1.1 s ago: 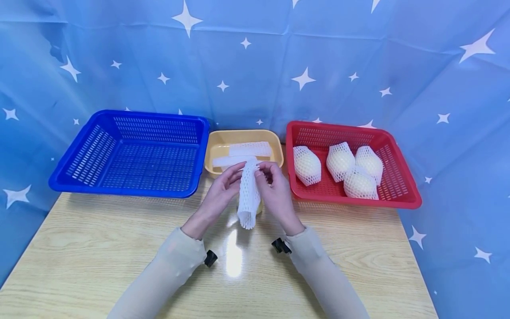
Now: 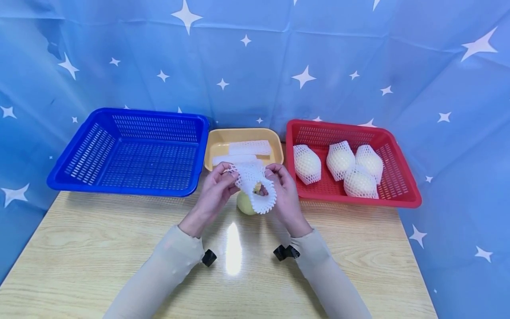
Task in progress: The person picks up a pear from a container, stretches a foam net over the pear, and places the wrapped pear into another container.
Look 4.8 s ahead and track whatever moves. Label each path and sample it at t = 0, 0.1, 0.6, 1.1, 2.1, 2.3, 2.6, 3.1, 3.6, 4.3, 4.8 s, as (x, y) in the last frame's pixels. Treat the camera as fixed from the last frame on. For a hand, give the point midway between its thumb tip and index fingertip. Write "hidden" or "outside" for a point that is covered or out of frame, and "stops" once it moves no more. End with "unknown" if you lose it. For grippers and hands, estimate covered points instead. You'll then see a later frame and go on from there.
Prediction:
white foam net sleeve: (255, 186) (254, 187) (253, 193) (253, 195) (251, 198) (251, 198) (251, 199) stops
left hand: (243, 173) (243, 173) (248, 177) (247, 183) (244, 187) (244, 187) (243, 188) (242, 189) (242, 195) stops
right hand: (272, 170) (270, 170) (265, 177) (268, 185) (271, 186) (271, 186) (271, 187) (272, 189) (273, 193) (272, 194) (273, 197)

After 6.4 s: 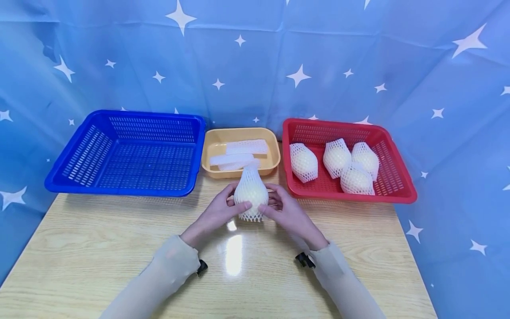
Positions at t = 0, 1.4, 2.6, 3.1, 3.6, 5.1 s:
white foam net sleeve: (251, 192) (249, 187) (261, 183) (261, 183) (263, 182) (250, 184)
yellow-green pear: (251, 194) (249, 188) (260, 184) (260, 183) (262, 182) (251, 185)
left hand: (255, 194) (253, 186) (248, 189) (251, 190) (254, 198) (249, 180)
right hand: (266, 196) (266, 213) (275, 179) (274, 178) (274, 179) (270, 198)

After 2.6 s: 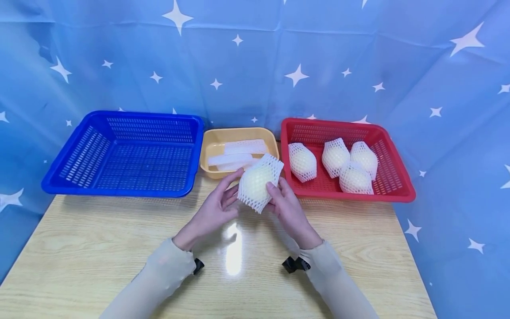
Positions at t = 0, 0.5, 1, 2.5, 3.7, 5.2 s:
white foam net sleeve: (260, 183) (260, 183) (262, 182) (248, 184) (258, 183) (334, 162)
yellow-green pear: (258, 184) (259, 183) (261, 182) (249, 185) (258, 184) (334, 163)
left hand: (247, 189) (249, 190) (253, 198) (248, 180) (255, 179) (239, 175)
right hand: (274, 179) (273, 178) (273, 179) (268, 198) (277, 184) (347, 161)

